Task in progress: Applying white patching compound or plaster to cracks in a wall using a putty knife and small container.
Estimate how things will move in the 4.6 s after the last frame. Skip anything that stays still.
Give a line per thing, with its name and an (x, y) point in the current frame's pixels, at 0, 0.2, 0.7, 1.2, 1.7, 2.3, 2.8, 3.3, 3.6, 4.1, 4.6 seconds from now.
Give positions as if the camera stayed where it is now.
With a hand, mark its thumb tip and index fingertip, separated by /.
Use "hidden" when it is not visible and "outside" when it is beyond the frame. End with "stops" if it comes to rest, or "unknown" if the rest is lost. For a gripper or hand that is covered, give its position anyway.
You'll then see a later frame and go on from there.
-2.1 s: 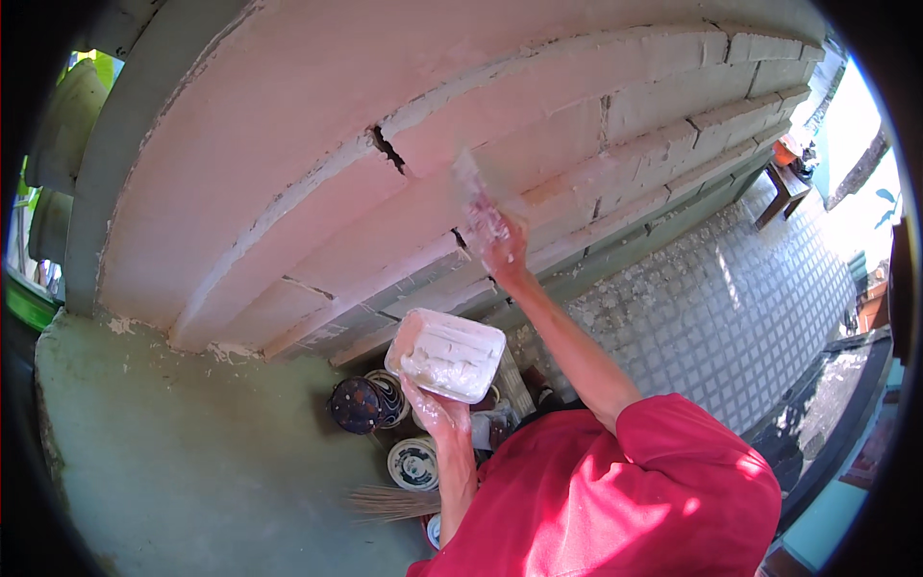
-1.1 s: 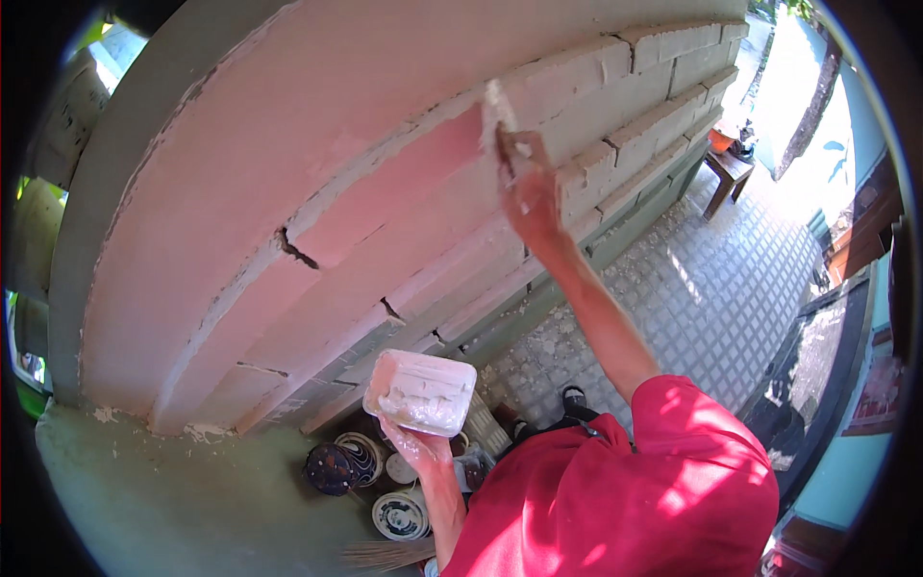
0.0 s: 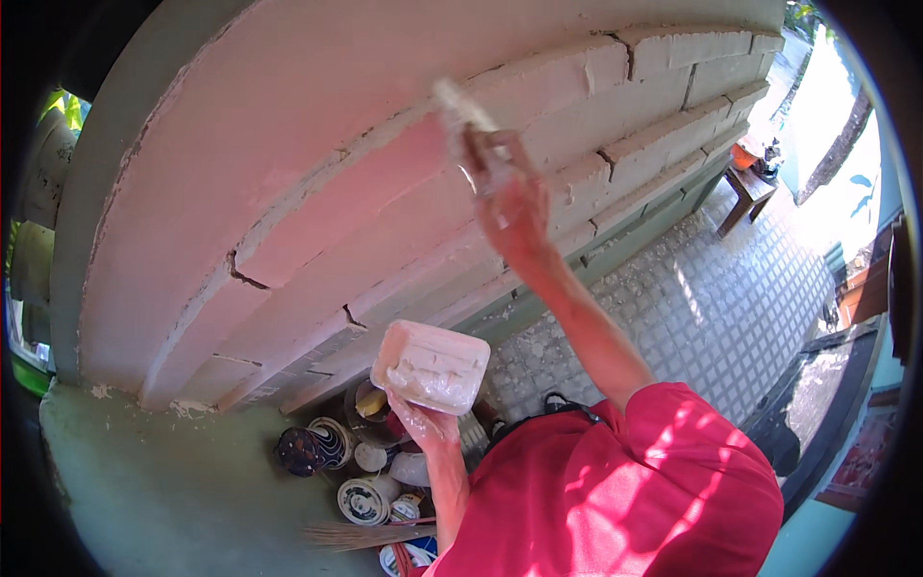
small rectangular plastic container: (431, 366) (428, 365) (428, 367) (412, 388) (398, 395) (402, 391) (402, 394) (406, 387) (417, 382) (431, 375) (445, 368)
red plastic putty knife: (464, 125) (417, 160) (396, 190) (416, 188) (412, 204) (419, 226) (514, 137) (508, 154) (382, 201) (550, 105) (560, 97)
left hand: (383, 389)/(396, 360) (381, 390)/(393, 360) (382, 390)/(394, 361) (367, 414)/(377, 386) (355, 419)/(367, 393) (358, 415)/(369, 387) (360, 415)/(370, 387) (362, 413)/(373, 383) (373, 408)/(382, 380) unknown
right hand: (478, 174)/(469, 134) (456, 191)/(440, 154) (426, 218)/(411, 186) (427, 221)/(426, 188) (434, 237)/(423, 197) (449, 234)/(419, 205) (513, 161)/(511, 132) (498, 182)/(489, 149) (407, 240)/(394, 199) (546, 132)/(549, 107) (560, 140)/(559, 101)

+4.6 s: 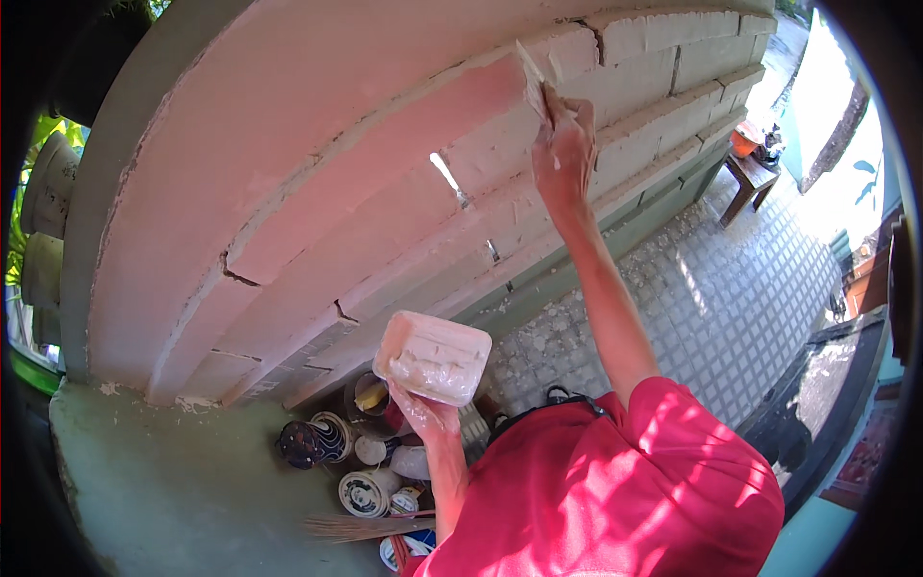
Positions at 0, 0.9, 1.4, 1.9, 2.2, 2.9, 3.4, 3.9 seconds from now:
small rectangular plastic container: (433, 358) (431, 362) (436, 355) (441, 349) (444, 350) (450, 351) (454, 349) (456, 332)
red plastic putty knife: (535, 87) (517, 137) (566, 106) (520, 115) (432, 144) (502, 116) (540, 110) (539, 96)
right hand: (537, 129)/(534, 91) (546, 140)/(518, 105) (566, 125)/(558, 93) (522, 144)/(515, 108) (466, 176)/(453, 135) (500, 151)/(495, 113) (532, 139)/(529, 100) (545, 132)/(540, 96)

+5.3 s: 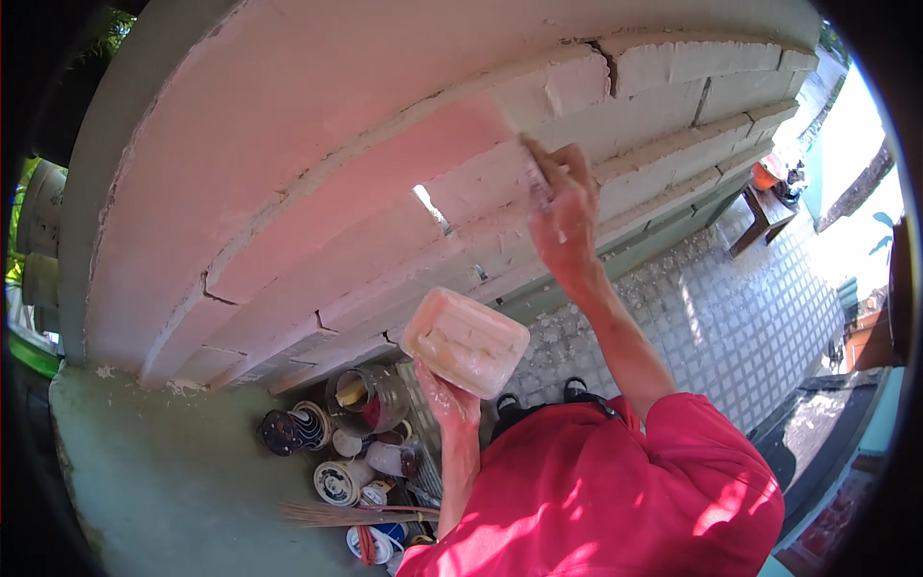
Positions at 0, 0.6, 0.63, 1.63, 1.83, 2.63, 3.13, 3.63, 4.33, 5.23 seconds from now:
small rectangular plastic container: hidden (496, 339) (498, 337) (499, 339) (499, 339) (493, 333) (475, 354) (486, 353) (478, 356) (500, 329)
red plastic putty knife: (525, 151) (590, 89) (582, 88) (628, 121) (613, 106) (558, 149) (560, 110) (554, 131) (628, 113) (543, 128)
right hand: (517, 188)/(506, 149) (601, 124)/(600, 100) (588, 122)/(590, 99) (612, 144)/(607, 132) (609, 137)/(617, 97) (582, 173)/(580, 133) (574, 146)/(572, 111) (573, 162)/(567, 125) (627, 136)/(632, 104) (584, 180)/(568, 143)

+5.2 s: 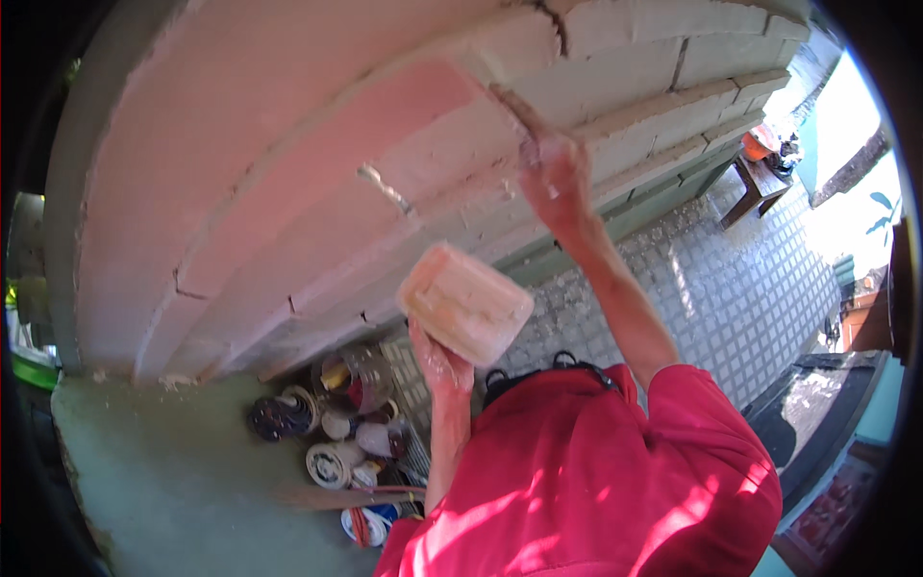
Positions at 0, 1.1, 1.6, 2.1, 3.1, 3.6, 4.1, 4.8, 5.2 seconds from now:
small rectangular plastic container: (464, 304) (558, 293) (547, 283) (557, 274) (585, 196) (597, 159) (596, 148) (578, 133) (574, 163)
red plastic putty knife: (493, 92) (580, 268) (572, 266) (564, 262) (641, 172) (659, 123) (648, 141) (623, 60) (608, 50)
left hand: (410, 313)/(426, 287) (506, 280)/(532, 263) (492, 270)/(521, 254) (500, 260)/(527, 246) (533, 183)/(552, 168) (544, 141)/(558, 132) (547, 132)/(560, 122) (524, 121)/(534, 108) (519, 156)/(529, 142)
right hand: (542, 145)/(522, 107) (599, 277)/(592, 256) (581, 278)/(576, 270) (574, 275)/(572, 267) (650, 192)/(639, 179) (675, 148)/(662, 138) (673, 171)/(662, 135) (647, 88)/(642, 53) (634, 83)/(624, 41)

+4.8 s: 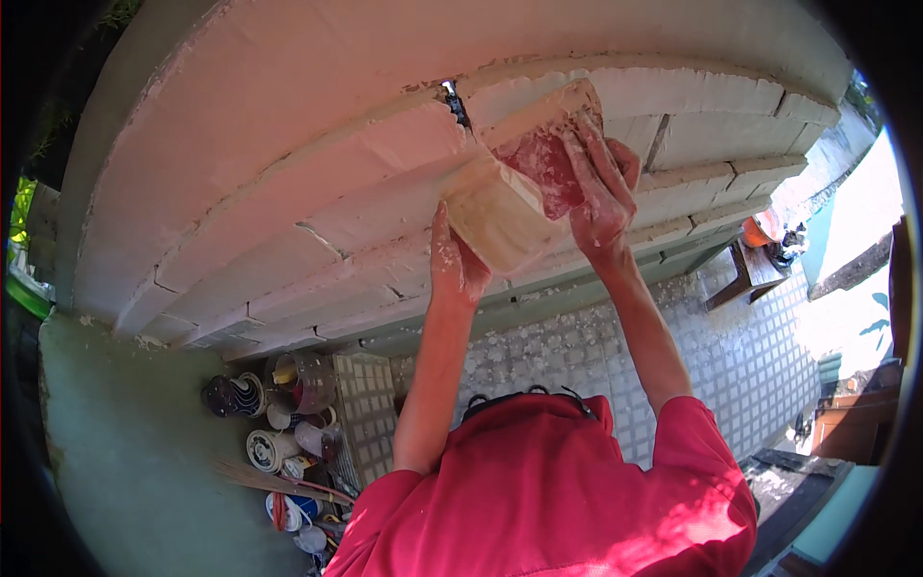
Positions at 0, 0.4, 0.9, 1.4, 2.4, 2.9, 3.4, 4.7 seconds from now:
small rectangular plastic container: (500, 216) (486, 248) (463, 295) (450, 304) (444, 313) (441, 317) (430, 326) (430, 326)
red plastic putty knife: (545, 147) (539, 133) (545, 148) (549, 138) (524, 138) (522, 148) (533, 150) (602, 121)
left hand: (441, 201)/(465, 185) (425, 237)/(450, 219) (408, 290)/(429, 272) (394, 300)/(415, 280) unknown
right hand: (572, 179)/(565, 140) (565, 170)/(555, 123) (561, 184)/(559, 140) (565, 176)/(562, 134) (532, 186)/(534, 147) (525, 193)/(527, 157) (556, 178)/(544, 145) (614, 153)/(613, 118)

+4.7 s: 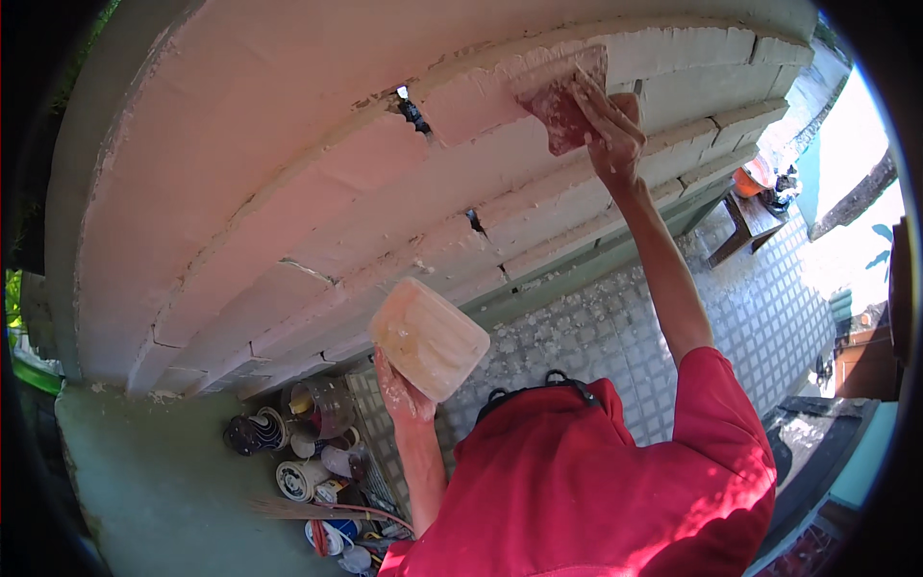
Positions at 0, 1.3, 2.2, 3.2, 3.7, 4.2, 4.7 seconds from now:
red plastic putty knife: (565, 98) (659, 92) (597, 90) (465, 131) (430, 169) (438, 132) (525, 88)
left hand: (375, 347)/(390, 321) (393, 344)/(411, 319) (376, 358)/(392, 332) (377, 343)/(394, 318) (382, 350)/(400, 326) unknown
right hand: (584, 130)/(577, 93) (654, 124)/(659, 103) (589, 121)/(590, 104) (503, 174)/(481, 120) (472, 211)/(445, 159) (480, 179)/(456, 123) (554, 141)/(541, 87)

